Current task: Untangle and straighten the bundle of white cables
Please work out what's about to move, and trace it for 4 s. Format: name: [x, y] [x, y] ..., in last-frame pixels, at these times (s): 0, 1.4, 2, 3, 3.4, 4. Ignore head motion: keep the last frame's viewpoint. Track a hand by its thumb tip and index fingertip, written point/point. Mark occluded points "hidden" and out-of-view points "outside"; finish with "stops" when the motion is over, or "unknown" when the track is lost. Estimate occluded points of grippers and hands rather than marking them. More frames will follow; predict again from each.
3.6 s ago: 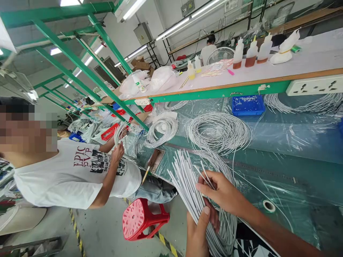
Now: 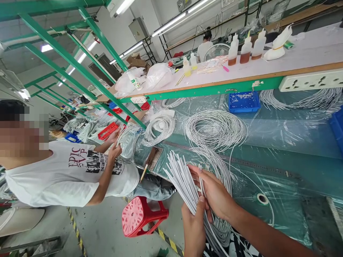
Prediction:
left hand: [202, 195]/[203, 205] [194, 192]/[196, 195] [196, 195]/[201, 200] [203, 197]/[208, 199] [204, 198]/[208, 202] [205, 195]/[208, 200]

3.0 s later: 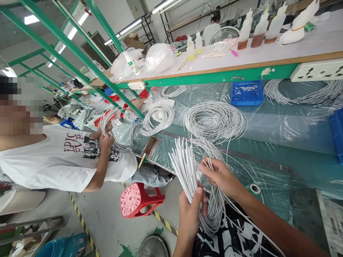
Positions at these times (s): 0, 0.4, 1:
right hand: [199, 165]/[204, 173] [195, 167]/[197, 171] [203, 167]/[206, 167]

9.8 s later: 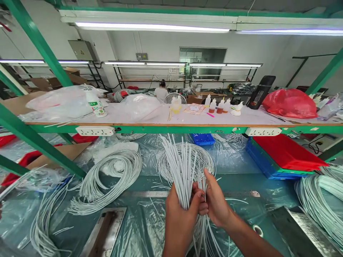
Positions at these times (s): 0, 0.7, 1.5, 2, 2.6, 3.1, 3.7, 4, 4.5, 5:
bundle of white cables: [185, 187] [183, 190] [179, 192] [185, 199] [186, 212] [212, 240] [237, 255] outside outside outside
left hand: [199, 190]/[193, 185] [191, 194]/[188, 186] [187, 194]/[185, 187] [191, 202]/[192, 198] [197, 216]/[194, 208] [225, 245]/[215, 249] [254, 254]/[236, 242] outside outside outside
right hand: [204, 170]/[195, 191] [191, 179]/[193, 200] [189, 181]/[193, 211] [196, 177]/[193, 207] [201, 189]/[201, 215] [220, 195]/[217, 204] [230, 201]/[222, 205] [250, 170]/[243, 182] [237, 187]/[231, 198] [243, 182]/[243, 197]

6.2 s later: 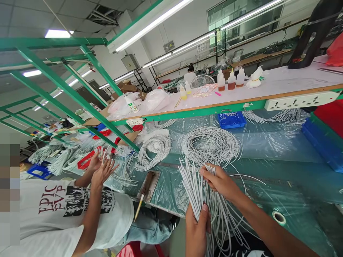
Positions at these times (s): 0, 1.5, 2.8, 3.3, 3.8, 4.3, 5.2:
bundle of white cables: [198, 200] [206, 204] [208, 200] [209, 203] [203, 210] [207, 204] [209, 200]
left hand: [206, 202]/[207, 209] [213, 207]/[211, 207] [215, 208]/[212, 203] [220, 209]/[217, 204] [208, 208]/[211, 211] [214, 208]/[213, 202] [220, 206]/[218, 206]
right hand: [200, 168]/[205, 176] [210, 162]/[203, 169] [220, 177]/[211, 164] [209, 177]/[204, 177] [213, 171]/[221, 185] [200, 186]/[207, 188] [219, 160]/[221, 171]

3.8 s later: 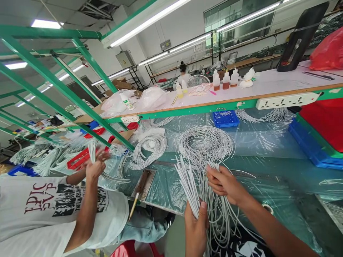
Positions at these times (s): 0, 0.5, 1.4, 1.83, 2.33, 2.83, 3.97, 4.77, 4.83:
bundle of white cables: [197, 202] [201, 196] [203, 192] [203, 195] [180, 182] [197, 181] [195, 184] [191, 190] [192, 190]
left hand: [202, 201]/[205, 204] [208, 200]/[207, 196] [213, 199]/[212, 199] [211, 198]/[209, 195] [183, 177]/[186, 188] [201, 182]/[200, 194] [205, 187]/[201, 195] [204, 197]/[198, 190] [204, 196]/[200, 191]
right hand: [207, 165]/[215, 178] [195, 179]/[201, 181] [213, 154]/[215, 165] [206, 163]/[208, 175] [200, 216]/[217, 229] [199, 224]/[208, 225] [199, 225]/[190, 222] [206, 215]/[211, 214] [205, 215]/[210, 213]

